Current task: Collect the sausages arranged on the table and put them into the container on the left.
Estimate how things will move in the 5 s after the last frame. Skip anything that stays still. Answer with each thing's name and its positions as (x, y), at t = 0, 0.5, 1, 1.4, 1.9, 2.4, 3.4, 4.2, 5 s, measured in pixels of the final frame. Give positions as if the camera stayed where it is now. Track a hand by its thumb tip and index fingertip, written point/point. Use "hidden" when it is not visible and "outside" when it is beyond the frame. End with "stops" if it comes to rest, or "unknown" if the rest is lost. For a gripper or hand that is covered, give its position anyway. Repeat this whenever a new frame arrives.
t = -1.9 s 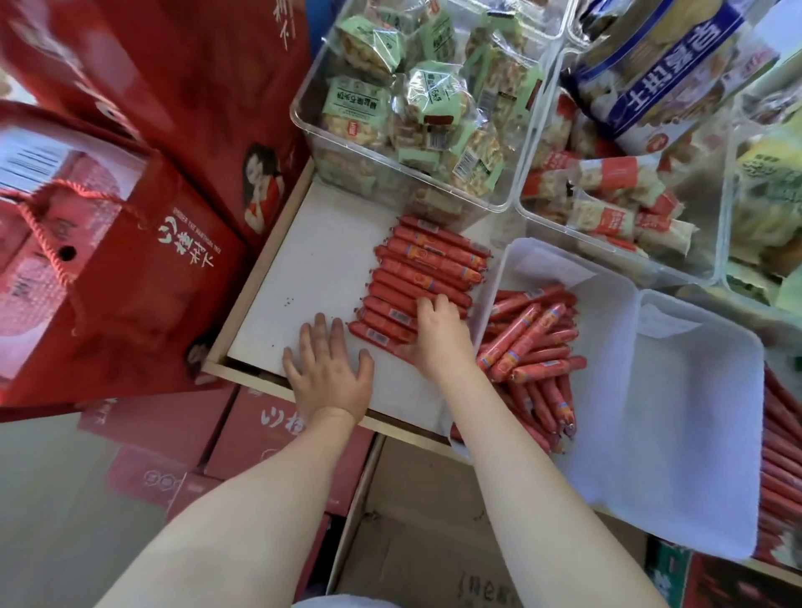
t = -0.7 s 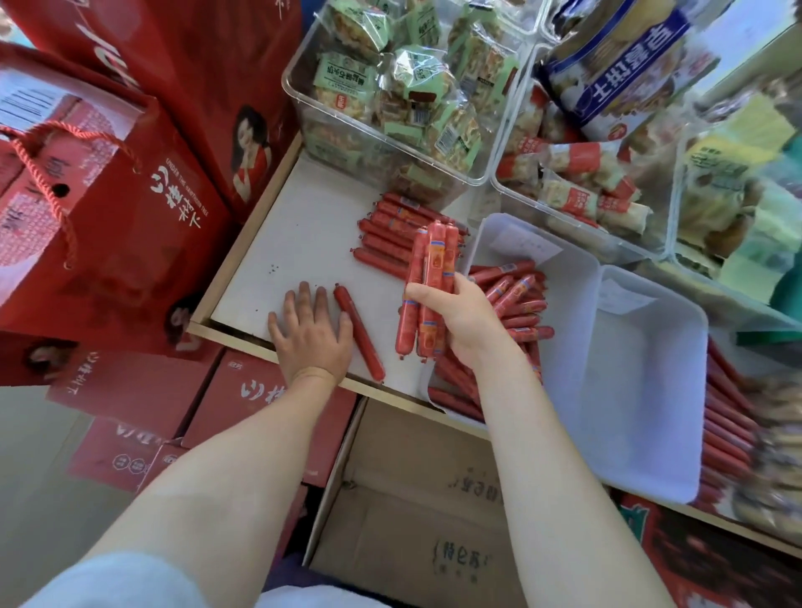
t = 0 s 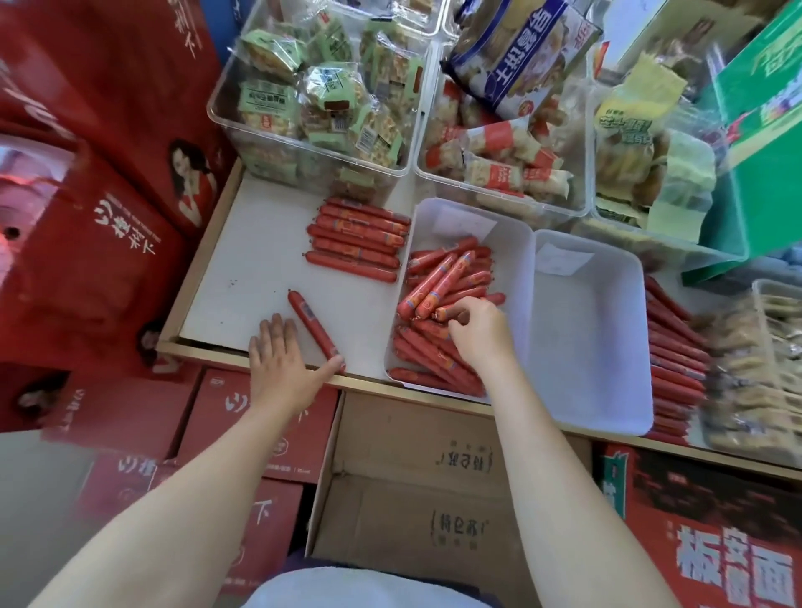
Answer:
red sausage: (315, 326) (313, 329) (327, 269) (317, 292) (332, 277) hidden hidden hidden hidden
bunch of red sausages: (353, 259) (353, 259) (341, 254) (335, 279) (347, 275) (456, 276) (490, 281) (490, 281) hidden
bunch of red sausages: (358, 233) (358, 233) (358, 233) (358, 233) (358, 233) (358, 233) (342, 239) (386, 252) (475, 282)
left hand: (338, 353)/(282, 316) (332, 366)/(287, 332) (338, 366)/(279, 320) (339, 366)/(281, 322) (340, 369)/(283, 324) (341, 333)/(315, 295) (316, 322)/(298, 292) (315, 324)/(295, 288) (331, 324)/(311, 293)
right hand: (453, 322)/(446, 315) (309, 313)/(322, 317) (331, 294)/(352, 248) (328, 310)/(351, 263) (336, 295)/(340, 283) (442, 286)/(475, 260) (354, 252)/(361, 223) (365, 259)/(385, 246) (367, 234)/(382, 229)

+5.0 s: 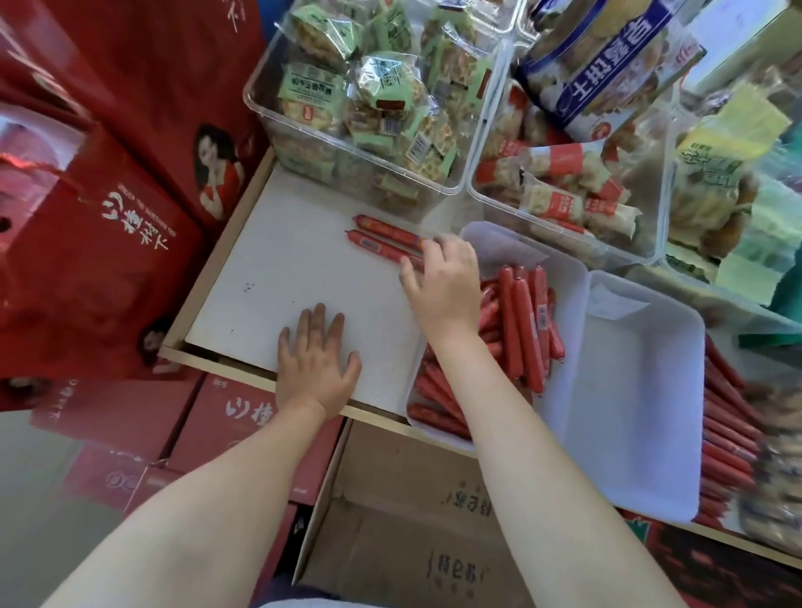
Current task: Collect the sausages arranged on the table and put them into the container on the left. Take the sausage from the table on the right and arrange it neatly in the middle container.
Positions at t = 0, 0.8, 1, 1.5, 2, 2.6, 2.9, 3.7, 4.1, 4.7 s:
pair of red sausages: (388, 241) (370, 263) (381, 264) (480, 385) (473, 423) stops
left hand: (353, 348)/(335, 309) (354, 351)/(336, 311) (353, 352)/(334, 314) (406, 359)/(392, 361) (406, 403)/(401, 415) (431, 483)/(436, 470) (658, 536)/(651, 531) (664, 529)/(623, 497) (635, 550)/(626, 491) (635, 550)/(622, 491)
right hand: (408, 259)/(425, 254) (363, 274)/(383, 271) (367, 257)/(373, 264) (484, 414)/(490, 396) (502, 452)/(516, 438) (553, 512)/(547, 483) (709, 567)/(690, 544) (686, 487)/(723, 444) (694, 478)/(711, 452) (700, 476)/(708, 449)

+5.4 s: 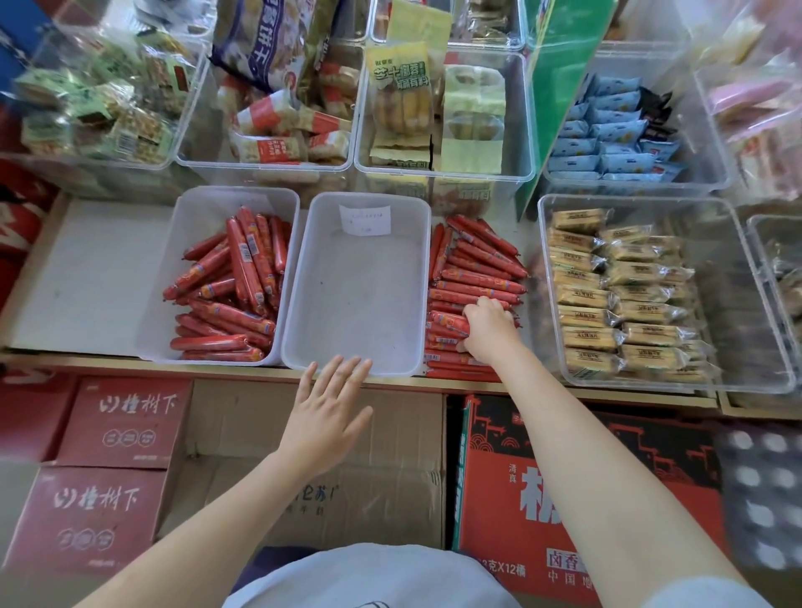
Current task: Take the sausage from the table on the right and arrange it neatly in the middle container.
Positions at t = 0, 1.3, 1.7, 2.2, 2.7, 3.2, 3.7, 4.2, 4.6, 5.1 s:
bunch of red sausages: (459, 328) (352, 316) (349, 349) stops
bunch of red sausages: hidden hidden hidden (471, 274) (469, 280) (467, 281) (472, 272) (342, 306) (358, 312) (358, 312)
left hand: (367, 403)/(365, 360) (345, 401)/(344, 355) (363, 401)/(356, 361) (383, 387)/(382, 358) (383, 390)/(381, 358) (383, 391)/(381, 359) (383, 393)/(381, 361) (378, 402)/(375, 365) (383, 385)/(380, 368) (380, 382)/(376, 364)
right hand: (457, 343)/(468, 320) (326, 332)/(351, 325) (358, 299)/(352, 297) (436, 281)/(470, 262) (429, 293)/(477, 273) (430, 283)/(475, 280) (439, 269)/(471, 273) (343, 320)/(342, 307) (440, 267)/(445, 261) (434, 316)/(469, 290)

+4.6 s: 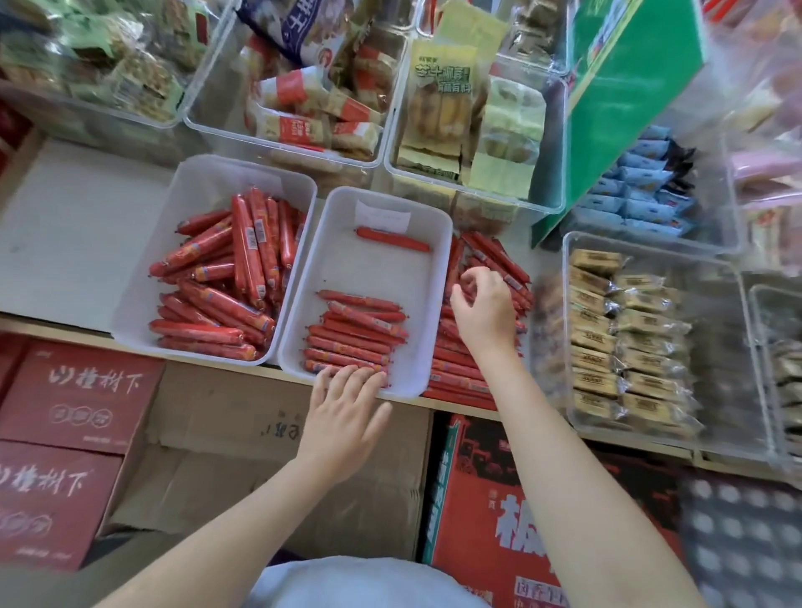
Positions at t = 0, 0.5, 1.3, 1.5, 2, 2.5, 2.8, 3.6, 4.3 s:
bunch of red sausages: hidden (469, 327) (470, 324) (485, 319) (359, 288) (364, 326) stops
bunch of red sausages: hidden hidden hidden hidden (469, 345) (469, 345) (469, 345) (468, 357) (408, 267)
left hand: (384, 404)/(380, 383) (382, 401)/(377, 379) (332, 355)/(307, 314) (323, 340)/(296, 292) (323, 339)/(294, 293) (327, 339)/(295, 293) (368, 380)/(306, 311) stops
right hand: (459, 289)/(464, 283) (440, 335)/(478, 312) (453, 330)/(483, 323) (473, 328)/(498, 319) (355, 301)/(367, 284) (424, 289)/(445, 273) (423, 377)/(481, 325) (452, 366)/(482, 348) (393, 292)/(403, 275)

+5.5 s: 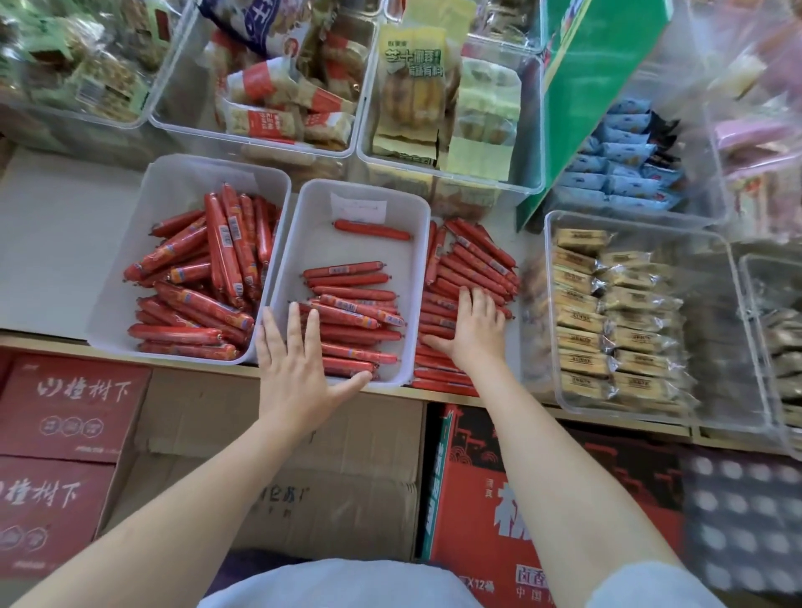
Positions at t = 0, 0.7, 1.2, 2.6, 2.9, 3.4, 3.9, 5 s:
bunch of red sausages: (449, 320) (448, 324) (460, 292) (352, 269) (352, 269) (352, 269) (352, 269) hidden
bunch of red sausages: (446, 372) (446, 372) (446, 372) (446, 372) (445, 362) (448, 368) (399, 242) (346, 274)
left hand: (368, 368)/(307, 310) (345, 374)/(281, 307) (344, 373)/(279, 307) (345, 373)/(286, 308) stops
right hand: (423, 334)/(468, 288) (423, 342)/(455, 320) (441, 301)/(449, 292) (420, 353)/(448, 342) (415, 360)/(447, 347) (415, 361)/(452, 360) (383, 244)/(406, 239) (445, 350)/(454, 341)

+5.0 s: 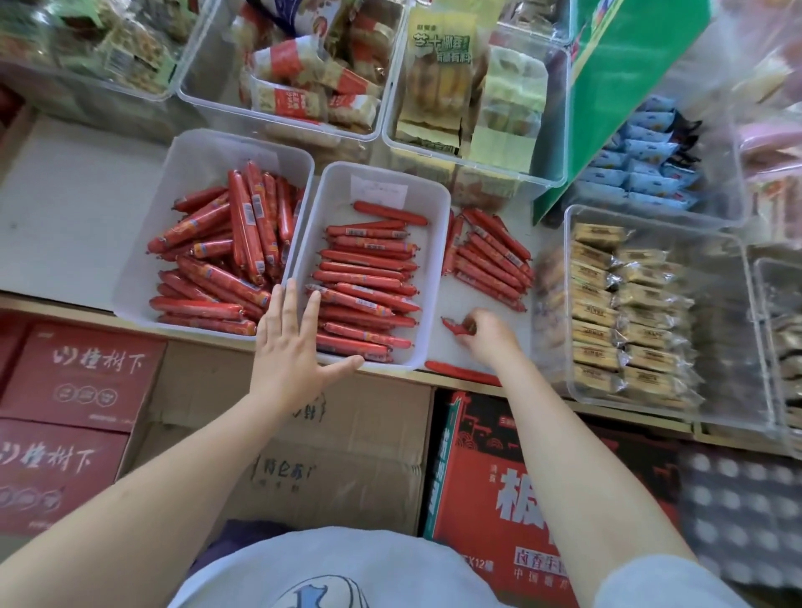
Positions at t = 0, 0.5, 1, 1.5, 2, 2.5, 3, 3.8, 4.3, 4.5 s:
pair of red sausages: (464, 349) (460, 366) (417, 270) (364, 251) (364, 251) (364, 251) (364, 251) hidden hidden hidden
bunch of red sausages: (491, 276) (491, 276) (491, 276) (491, 276) (481, 266) (463, 314) (456, 226) (349, 278) (362, 274) (362, 274)
pair of red sausages: hidden hidden hidden hidden hidden (465, 350) (464, 319) (464, 319) (465, 308) (465, 305)
right hand: (457, 338)/(466, 329) (449, 371)/(451, 362) (403, 287)/(393, 256) (459, 240)/(461, 211) (462, 291)/(498, 258) (440, 323)/(475, 309) (446, 238)/(461, 219) (326, 290)/(357, 244) (460, 283)/(505, 262) (447, 306)/(489, 278)

